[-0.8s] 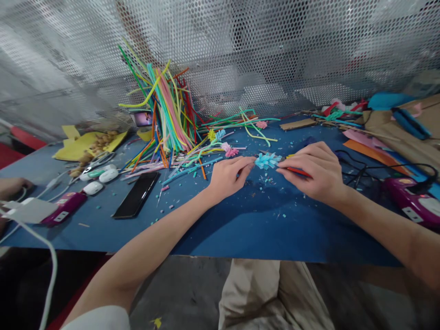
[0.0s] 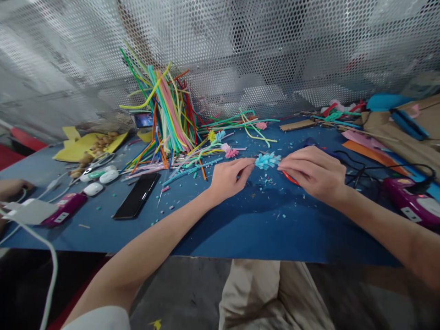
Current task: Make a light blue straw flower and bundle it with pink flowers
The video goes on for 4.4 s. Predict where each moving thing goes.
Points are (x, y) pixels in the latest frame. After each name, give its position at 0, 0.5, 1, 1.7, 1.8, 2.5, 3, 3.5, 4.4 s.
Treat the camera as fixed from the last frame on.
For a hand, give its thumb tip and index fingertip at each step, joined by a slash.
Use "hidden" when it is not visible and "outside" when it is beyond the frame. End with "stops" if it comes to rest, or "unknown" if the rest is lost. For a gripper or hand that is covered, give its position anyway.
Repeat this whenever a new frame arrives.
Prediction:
light blue straw flower: (267, 161) (268, 162) (268, 163) (268, 160) (268, 160) (261, 164) (265, 170) (262, 165) (258, 160)
scissors with red and yellow handles: (285, 165) (285, 165) (285, 165) (285, 165) (285, 164) (277, 165) (281, 162) (281, 163) (280, 151)
left hand: (252, 167)/(255, 163) (252, 168)/(255, 163) (250, 168)/(255, 162) (251, 166)/(257, 162) (251, 165)/(257, 162) (252, 167)/(254, 157) (257, 173)/(259, 163) (255, 170)/(254, 162) (250, 164)/(247, 159)
right hand: (285, 170)/(279, 170) (284, 168)/(283, 166) (285, 170)/(286, 172) (301, 177)/(294, 175) (297, 179)/(287, 174) (294, 174)/(287, 164) (293, 175)/(291, 165) (286, 173)/(303, 178) (279, 166)/(291, 164)

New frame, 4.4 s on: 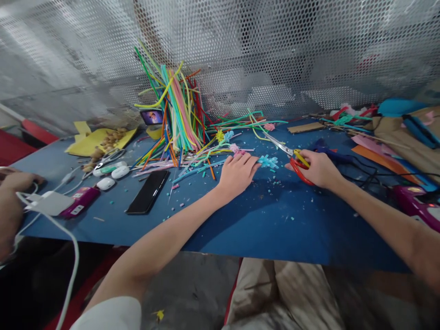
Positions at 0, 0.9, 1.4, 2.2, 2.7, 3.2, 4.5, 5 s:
scissors with red and yellow handles: (293, 155) (297, 158) (301, 155) (303, 162) (300, 165) (299, 167) (302, 163) (289, 160)
left hand: (259, 166)/(256, 161) (255, 164)/(255, 158) (255, 161)/(250, 159) (255, 163)/(259, 170) (256, 166)/(260, 173) (256, 166)/(260, 172) (256, 165)/(257, 171) (259, 165)/(258, 160)
right hand: (288, 168)/(300, 167) (289, 170)/(305, 170) (291, 167)/(303, 160) (290, 172)/(308, 163) (287, 178)/(304, 166) (286, 179)/(305, 170) (289, 172)/(314, 173) (291, 170)/(299, 167)

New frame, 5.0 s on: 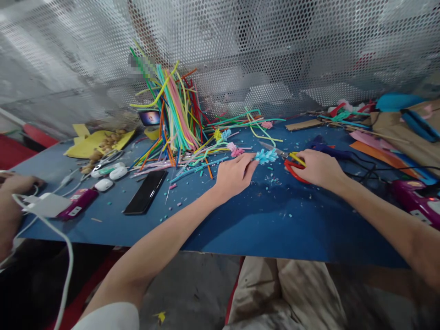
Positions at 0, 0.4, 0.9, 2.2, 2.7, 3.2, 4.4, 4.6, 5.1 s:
light blue straw flower: (266, 157) (269, 161) (273, 168) (274, 170) stops
left hand: (256, 162)/(255, 157) (258, 165)/(258, 160) (263, 170)/(263, 165) (264, 171)/(263, 170) (261, 167)/(259, 170) (261, 167)/(260, 170) (262, 173)/(264, 165) stops
right hand: (288, 167)/(297, 164) (294, 160)/(290, 155) (290, 169)/(287, 165) (289, 168)/(285, 168) (288, 171)/(283, 165) (287, 174)/(286, 173) stops

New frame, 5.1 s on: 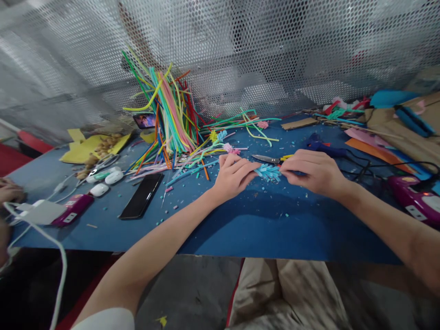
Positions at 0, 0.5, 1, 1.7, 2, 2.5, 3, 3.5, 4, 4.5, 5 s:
light blue straw flower: (268, 171) (267, 167) (271, 172) (270, 171) (268, 168) (269, 169) (265, 159) (263, 154) (268, 162) (271, 168) (284, 169)
left hand: (256, 173)/(259, 167) (255, 170)/(256, 164) (261, 173)/(258, 169) (263, 176)/(262, 166) (257, 169)/(258, 165) (258, 169)/(259, 167) (251, 160)/(251, 162) (250, 160)/(251, 157) (252, 163)/(255, 161) (259, 168)/(258, 165) (259, 169)/(259, 167)
right hand: (284, 173)/(280, 176) (287, 169)/(285, 169) (275, 189)/(265, 160) (276, 177)/(266, 168) (281, 172)/(272, 164) (280, 169)/(276, 169) (283, 163)/(280, 162) (291, 158)/(292, 165) (297, 147)/(302, 155) (274, 175)/(267, 158) (277, 166)/(275, 168)

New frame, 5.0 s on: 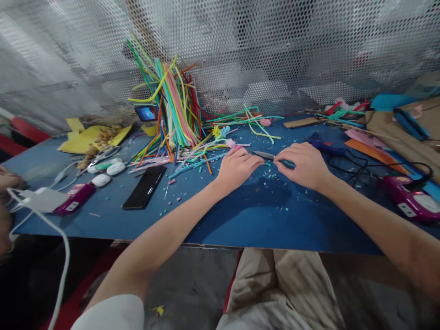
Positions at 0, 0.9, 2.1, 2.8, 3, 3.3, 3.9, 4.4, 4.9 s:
light blue straw flower: (285, 165) (309, 118) (313, 118) (310, 118) (294, 127) (269, 130) (225, 99) (256, 134) (256, 136)
scissors with red and yellow handles: (275, 159) (275, 159) (275, 159) (275, 159) (275, 159) (275, 159) (280, 159) (302, 132) (310, 137)
left hand: (261, 164)/(261, 163) (242, 147)/(241, 148) (266, 180)/(264, 179) (268, 166)/(270, 159) (270, 164)/(278, 152) (270, 162)/(277, 160) (224, 130)/(231, 123) (251, 150)/(256, 151) (255, 155)/(258, 152)
right hand: (279, 163)/(277, 164) (301, 149)/(297, 148) (289, 149)/(285, 147) (285, 153)/(281, 151) (272, 169)/(269, 167) (265, 177)/(260, 176) (292, 169)/(287, 157) (295, 147)/(308, 149) (297, 154)/(315, 145)

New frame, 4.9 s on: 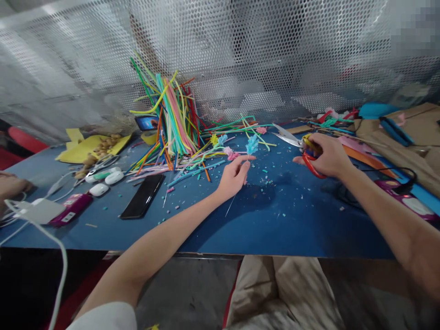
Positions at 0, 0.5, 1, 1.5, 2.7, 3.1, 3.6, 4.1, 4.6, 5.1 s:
light blue straw flower: (252, 145) (259, 145) (258, 145) (259, 145) (268, 149) (281, 156) (346, 103) (324, 105) (337, 97) (337, 99)
scissors with red and yellow handles: (302, 145) (301, 150) (289, 158) (286, 156) (284, 158) stops
pink straw flower: (234, 156) (234, 156) (234, 156) (234, 156) (234, 156) (234, 156) (234, 156) (234, 157) (229, 126) (206, 81)
left hand: (251, 163)/(255, 159) (253, 169)/(260, 163) (254, 172)/(260, 164) (254, 172)/(260, 164) (259, 175)/(263, 177) (265, 179)/(264, 188) (226, 150)/(227, 149) (223, 163)/(220, 163) (215, 140)/(217, 141) (213, 121)/(214, 127)
right hand: (292, 161)/(308, 152) (290, 165)/(308, 153) (280, 172)/(290, 167) (276, 173)/(291, 170) (287, 163)/(290, 160) (267, 179)/(262, 175) (317, 130)/(315, 131) (298, 145)/(296, 145) (303, 140)/(299, 140) (297, 143)/(293, 142)

